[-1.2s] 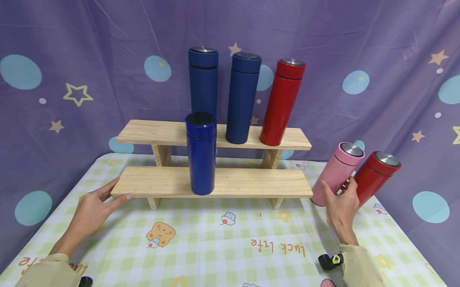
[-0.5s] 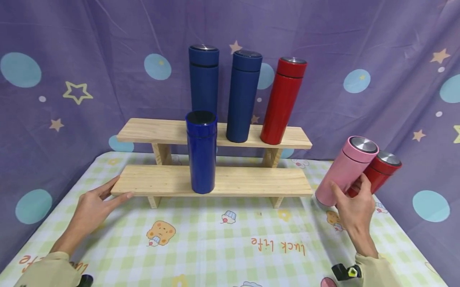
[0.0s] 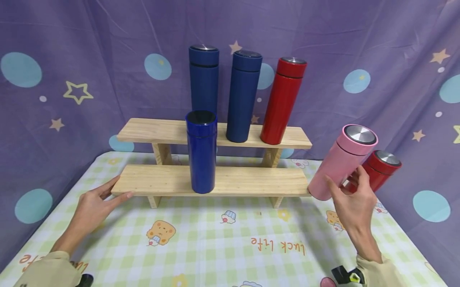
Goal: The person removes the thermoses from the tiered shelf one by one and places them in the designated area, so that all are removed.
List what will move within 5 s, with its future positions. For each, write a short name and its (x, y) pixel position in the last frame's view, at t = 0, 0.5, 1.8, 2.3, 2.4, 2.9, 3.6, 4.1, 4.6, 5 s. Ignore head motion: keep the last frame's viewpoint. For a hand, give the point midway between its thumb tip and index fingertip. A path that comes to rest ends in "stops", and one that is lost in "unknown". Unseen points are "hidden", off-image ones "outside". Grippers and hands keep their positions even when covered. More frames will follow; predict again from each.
pink thermos: (342, 163) (308, 157) (249, 153) stops
red thermos: (374, 175) (374, 175) (374, 175) (374, 175) (374, 175) (374, 175) (369, 182) (369, 182) (370, 176) (366, 167)
right hand: (333, 171) (300, 164) (244, 158) (283, 163) (300, 169) (356, 191) (361, 184) (362, 182) (362, 177) (354, 168)

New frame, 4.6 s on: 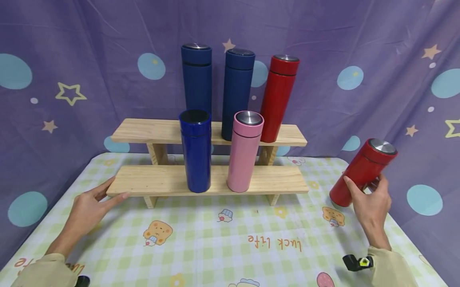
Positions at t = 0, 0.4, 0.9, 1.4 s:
red thermos: (362, 172) (357, 162) (333, 157) (300, 155)
right hand: (357, 173) (348, 164) (324, 161) (292, 157)

